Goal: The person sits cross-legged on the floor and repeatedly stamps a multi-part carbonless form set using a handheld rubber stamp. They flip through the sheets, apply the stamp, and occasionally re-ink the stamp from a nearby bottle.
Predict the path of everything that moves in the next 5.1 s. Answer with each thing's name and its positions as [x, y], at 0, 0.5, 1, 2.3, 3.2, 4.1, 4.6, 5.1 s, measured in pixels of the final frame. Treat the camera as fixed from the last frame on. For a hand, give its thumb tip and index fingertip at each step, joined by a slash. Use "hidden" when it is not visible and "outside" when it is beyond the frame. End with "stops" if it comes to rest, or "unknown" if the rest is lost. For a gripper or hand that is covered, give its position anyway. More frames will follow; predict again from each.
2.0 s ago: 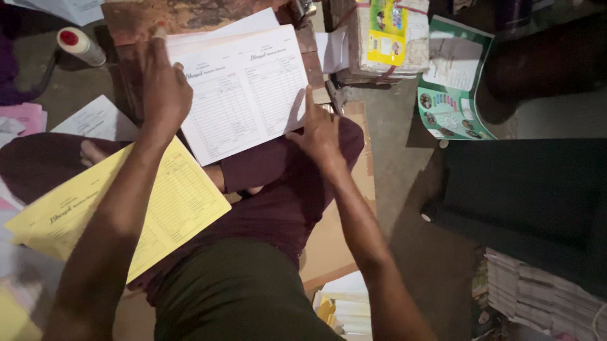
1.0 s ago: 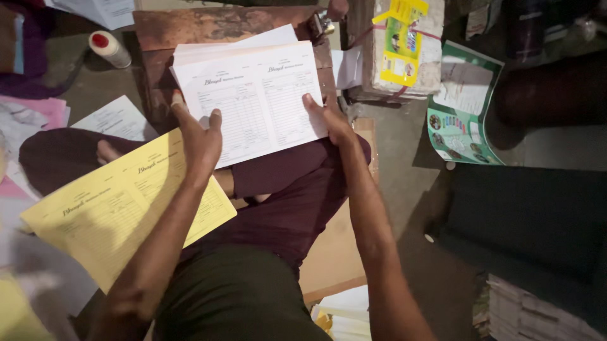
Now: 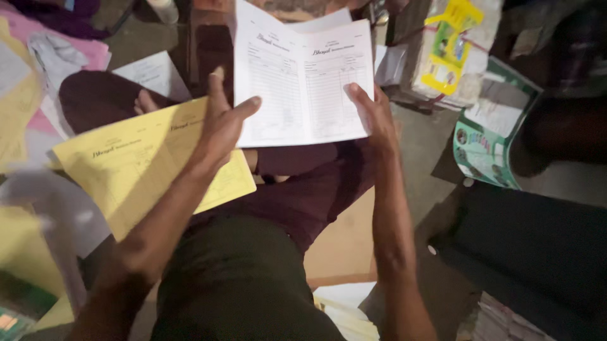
stack of multi-part forms: [303, 83] [122, 213] [142, 199] [139, 198] [279, 44] [284, 39] [285, 42] [279, 52]
left hand: [257, 100]/[217, 69] [82, 294]/[54, 266] [93, 255]/[77, 230] [67, 232]/[55, 205] [213, 62]/[172, 9] [215, 85]/[216, 55] [215, 82]/[221, 48] [218, 89]/[223, 65]
right hand: [350, 87]/[348, 77] [212, 221]/[231, 174] [214, 189]/[230, 167] [209, 160]/[220, 136] [329, 85]/[346, 68] [335, 101]/[337, 95] [327, 100]/[333, 86] [339, 96]/[332, 90]

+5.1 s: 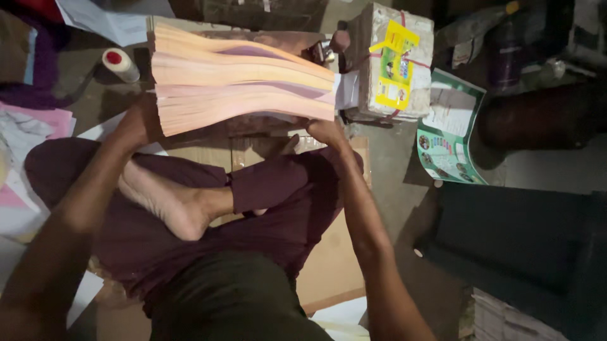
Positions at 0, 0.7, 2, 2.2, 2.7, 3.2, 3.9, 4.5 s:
stack of multi-part forms: [242, 81] [254, 86] [265, 95] [268, 95] [271, 99] [261, 87] [250, 98] [251, 102]
left hand: [186, 120]/[189, 98] [197, 90]/[166, 71] [209, 67]/[199, 44] [207, 63]/[216, 35] [216, 66]/[217, 41] [325, 117]/[333, 99] [315, 124]/[313, 109] [315, 125]/[320, 107]
right hand: [304, 114]/[297, 110] [314, 97]/[312, 87] [316, 139]/[329, 116] [319, 142]/[329, 132] [322, 141]/[331, 133] [361, 129]/[369, 123] [368, 135]/[374, 123] [361, 137]/[366, 128]

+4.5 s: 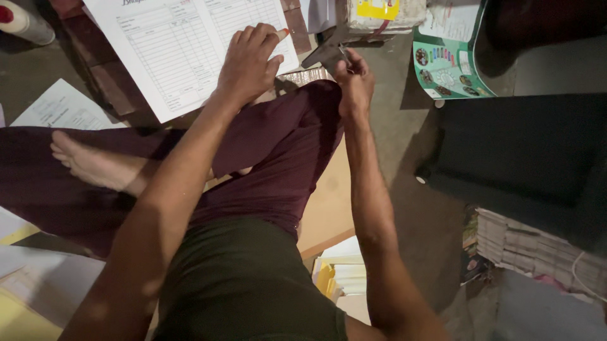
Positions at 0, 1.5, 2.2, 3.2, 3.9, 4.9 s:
stack of multi-part forms: [194, 43] [195, 39] [199, 32] [207, 33] [204, 45] [217, 65]
left hand: [281, 60]/[282, 33] [288, 65]/[279, 40] [195, 104]/[168, 79] [171, 99]/[142, 94] [181, 105]/[144, 92] [189, 126]/[146, 106]
right hand: [339, 63]/[344, 50] [335, 59]/[333, 60] [312, 88]/[314, 80] [283, 65]/[292, 62] [272, 77]/[268, 38] [282, 97]/[279, 62]

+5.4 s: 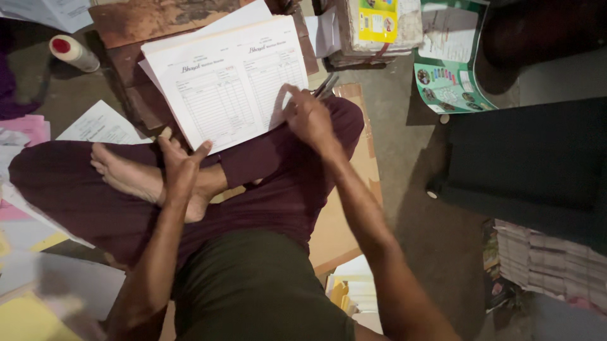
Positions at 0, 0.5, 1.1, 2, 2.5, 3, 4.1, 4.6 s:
metal numbering stamp: [287, 5] outside [329, 8] [288, 67] [287, 57] [284, 57] [298, 64] [285, 55]
white form sheet: hidden [237, 75] [280, 108] [300, 167] [300, 167] [300, 167] [300, 167] hidden
yellow form sheet: hidden hidden [225, 71] [227, 90] [228, 89] [228, 91] [247, 101] [299, 163]
left hand: [209, 144]/[171, 123] [216, 150]/[200, 136] [257, 153]/[254, 151] [233, 154]/[236, 149] [229, 157]/[232, 150] [235, 159]/[238, 152] [214, 118]/[211, 111] [236, 141]/[239, 137]
right hand: [290, 104]/[288, 81] outside outside [293, 30]/[301, 33] [302, 27]/[312, 42] [298, 30]/[310, 44] [325, 31]/[329, 40] [301, 30]/[306, 44]

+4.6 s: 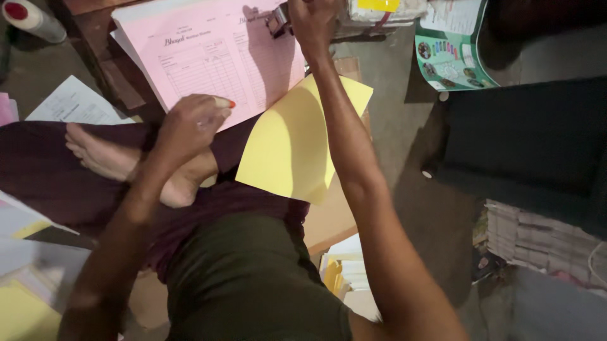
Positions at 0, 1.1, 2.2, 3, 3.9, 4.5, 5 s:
metal numbering stamp: [280, 21] [280, 20] [299, 6] hidden [274, 22] [277, 28] [292, 29]
pink form sheet: [216, 59] [289, 146] [300, 186] hidden hidden hidden hidden
white form sheet: hidden [212, 65] [286, 127] [303, 171] hidden hidden hidden
yellow form sheet: hidden hidden [218, 60] [271, 127] [304, 183] hidden hidden
pink form sheet: hidden hidden hidden [215, 55] [269, 140] [314, 185] hidden
white form sheet: hidden hidden hidden hidden [209, 62] [275, 148] [292, 148]
left hand: [227, 118]/[230, 113] [250, 147]/[250, 143] [253, 142]/[253, 138] [240, 130]/[240, 119] [205, 104]/[203, 97] [243, 137]/[245, 132] [218, 112]/[217, 102]
right hand: outside/[302, 10] outside/[313, 6] outside/[338, 2] unknown

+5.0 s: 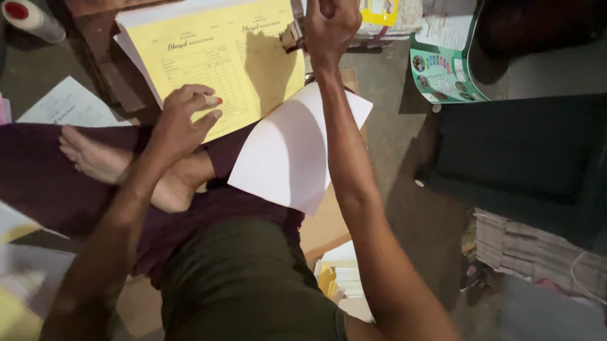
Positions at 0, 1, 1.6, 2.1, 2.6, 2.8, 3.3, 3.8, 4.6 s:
metal numbering stamp: [295, 35] [298, 17] [277, 31] [278, 31] [293, 32] [288, 63] [282, 31] [294, 11] [283, 27]
yellow form sheet: [218, 64] [251, 82] [296, 156] [296, 156] hidden hidden hidden hidden hidden
pink form sheet: hidden [203, 63] [203, 63] [287, 154] [300, 153] [300, 153] hidden hidden hidden
yellow form sheet: hidden hidden hidden hidden hidden hidden [218, 64] [255, 80] [315, 183]
pink form sheet: hidden hidden hidden hidden hidden hidden hidden [194, 51] [276, 144]
left hand: [219, 115]/[219, 105] [225, 130]/[221, 128] [208, 114]/[205, 109] [248, 149]/[247, 144] [178, 83]/[176, 72] [160, 77]/[139, 51] [236, 131]/[236, 122] [225, 129]/[219, 132] [244, 146]/[244, 139]
right hand: outside/[319, 6] outside/[334, 8] outside/[302, 14] outside/[311, 17] outside/[321, 8] [303, 25]/[304, 22] outside/[309, 11] outside/[328, 0] outside

